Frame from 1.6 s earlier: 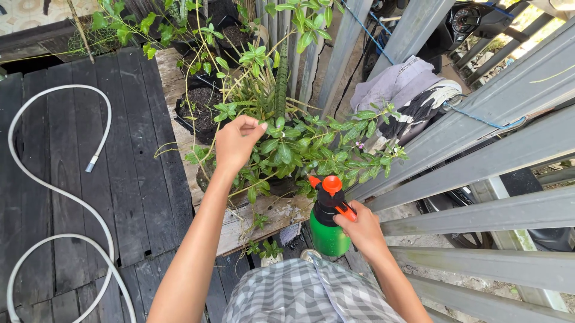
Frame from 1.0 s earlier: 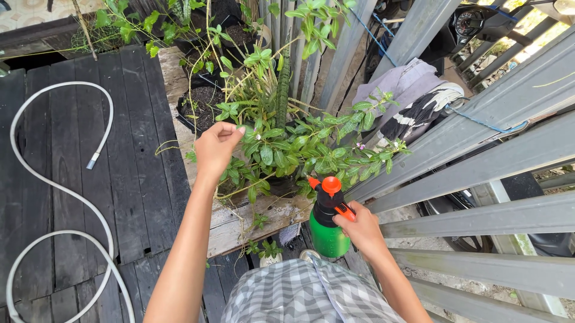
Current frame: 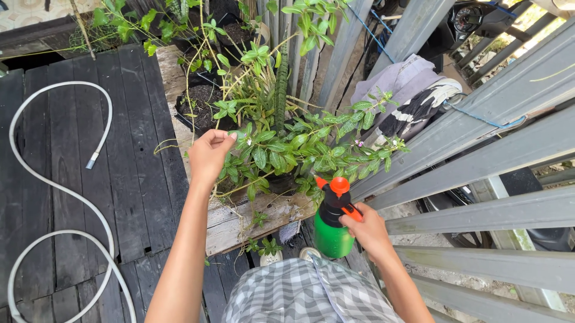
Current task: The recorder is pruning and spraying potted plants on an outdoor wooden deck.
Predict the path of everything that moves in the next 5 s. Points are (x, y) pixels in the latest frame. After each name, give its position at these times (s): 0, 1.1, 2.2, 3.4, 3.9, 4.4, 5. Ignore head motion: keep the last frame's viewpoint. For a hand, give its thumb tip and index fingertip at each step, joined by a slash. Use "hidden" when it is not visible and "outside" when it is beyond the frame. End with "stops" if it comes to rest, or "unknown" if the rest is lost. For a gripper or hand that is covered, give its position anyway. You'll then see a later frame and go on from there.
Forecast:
green pump sprayer with orange and black top: (334, 222) (362, 225) (386, 240) (411, 260) (397, 246) (373, 220) (353, 218)
left hand: (235, 136)/(230, 138) (313, 162)/(310, 158) (373, 172)/(373, 170) (378, 180)/(373, 170) (365, 153)/(360, 154) (288, 122)/(281, 122) (186, 137)/(183, 139)
right hand: (342, 219)/(345, 216) (374, 226)/(375, 227) (400, 242)/(401, 242) (422, 261)/(423, 263) (407, 250)/(409, 250) (387, 226)/(388, 223) (369, 220)/(369, 217)

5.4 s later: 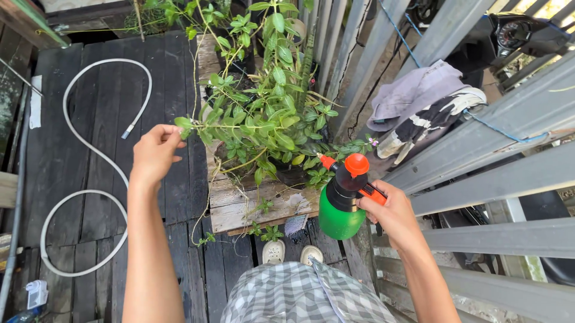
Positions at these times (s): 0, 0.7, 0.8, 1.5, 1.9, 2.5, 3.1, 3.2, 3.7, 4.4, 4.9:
green pump sprayer with orange and black top: (343, 200) (326, 196) (326, 196) (331, 205) (348, 201) (377, 238) (376, 248) (372, 247) (347, 226) (326, 232) (337, 200)
left hand: (180, 130)/(182, 132) (153, 124)/(155, 125) (153, 124)/(155, 126) (134, 117)/(139, 118) (151, 119)/(156, 120) (242, 119)/(247, 118) (289, 119)/(291, 122) (285, 121)/(287, 123) (246, 154)/(248, 154) (222, 191)/(226, 190) (210, 174)/(214, 174)
right hand: (359, 202)/(362, 200) (339, 195)/(341, 193) (339, 195)/(342, 194) (343, 200)/(346, 201) (363, 199)/(365, 200) (390, 233)/(394, 238) (388, 248)/(390, 250) (384, 248)/(385, 250) (361, 232)/(364, 233) (342, 231)/(346, 228) (352, 199)/(357, 196)

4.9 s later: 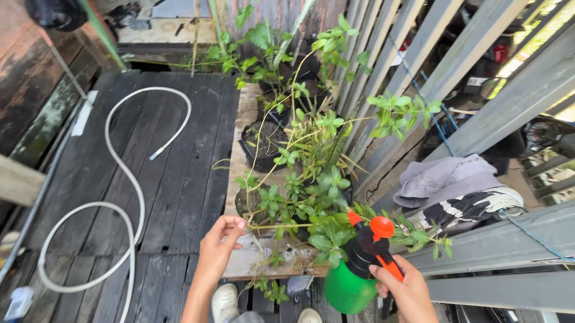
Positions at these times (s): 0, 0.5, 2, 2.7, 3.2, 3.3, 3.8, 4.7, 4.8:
green pump sprayer with orange and black top: (356, 269) (326, 244) (259, 196) (216, 161) (210, 157) (208, 160) (220, 153) (243, 98) (244, 95)
left hand: (241, 224)/(243, 223) (224, 160)/(229, 160) (227, 123)/(231, 127) (229, 103)/(233, 107) (227, 99)/(231, 103) (226, 99)/(230, 103) (247, 79)/(251, 83) (323, 45)/(331, 48) (320, 48)/(326, 50)
right hand: (372, 272)/(376, 268) (340, 254)/(347, 247) (264, 202)/(273, 205) (214, 170)/(220, 175) (207, 162)/(213, 168) (207, 164)/(213, 171) (218, 157)/(224, 163) (236, 100)/(243, 107) (237, 96)/(246, 103)

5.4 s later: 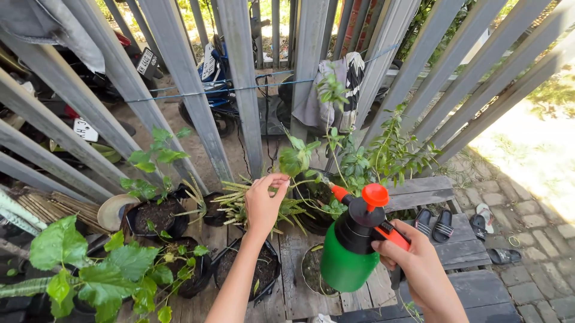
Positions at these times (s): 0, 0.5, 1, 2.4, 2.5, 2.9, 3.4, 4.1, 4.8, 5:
green pump sprayer with orange and black top: (354, 242) (373, 263) (387, 278) (394, 265) (392, 261) (388, 257) (380, 264) (384, 260) (393, 252) (393, 250)
left hand: (287, 183)/(285, 178) (302, 196)/(296, 191) (316, 205)/(311, 202) (329, 182)/(324, 179) (326, 181)/(322, 179) (303, 173)/(299, 172) (302, 179)/(295, 177) (303, 200)/(287, 186) (329, 134)/(325, 126) (327, 130)/(322, 123)
right hand: (375, 247)/(377, 240) (399, 270)/(398, 258) (410, 285)/(409, 272) (414, 271)/(417, 264) (412, 267)/(415, 260) (406, 260)/(407, 253) (393, 260)/(396, 255) (397, 254)/(400, 251) (407, 251)/(410, 250) (407, 250)/(410, 249)

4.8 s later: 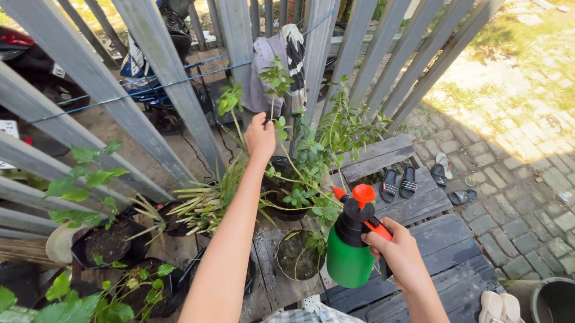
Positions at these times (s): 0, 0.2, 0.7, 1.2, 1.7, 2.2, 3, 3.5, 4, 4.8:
green pump sprayer with orange and black top: (351, 240) (351, 239) (353, 226) (347, 225) (352, 212) (359, 216) (356, 244) (345, 237) (331, 234) (359, 226)
left hand: (270, 122)/(264, 114) (268, 118)/(262, 111) (261, 135)/(258, 129) (244, 157)/(242, 151) (236, 165)/(237, 158) (240, 164)/(243, 157) (253, 163)/(253, 157) (231, 168)/(226, 154) (223, 180)/(220, 162) (269, 177)/(269, 171)
right hand: (365, 238)/(368, 235) (364, 236)/(368, 233) (367, 226)/(370, 221) (375, 225)/(374, 212) (384, 212)/(382, 202) (392, 213)/(389, 202) (381, 240)/(376, 229) (376, 236)/(372, 221) (363, 232)/(358, 217) (388, 225)/(394, 217)

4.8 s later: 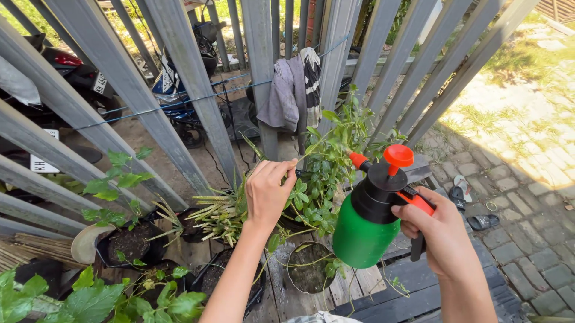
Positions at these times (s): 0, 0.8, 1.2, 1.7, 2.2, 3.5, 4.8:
green pump sprayer with orange and black top: (370, 212) (376, 224) (403, 234) (437, 252) (415, 272) outside (283, 290)
left hand: (292, 168)/(292, 163) (286, 154)/(283, 145) (281, 155)/(274, 138) (340, 216)/(341, 207) (351, 248)/(350, 239) outside/(290, 319) (281, 296)/(283, 282)
right hand: (396, 211)/(402, 205) (409, 224)/(412, 217) (443, 240)/(444, 231) (477, 266)/(482, 259) (438, 274)/(442, 272) outside (290, 302)/(290, 304)

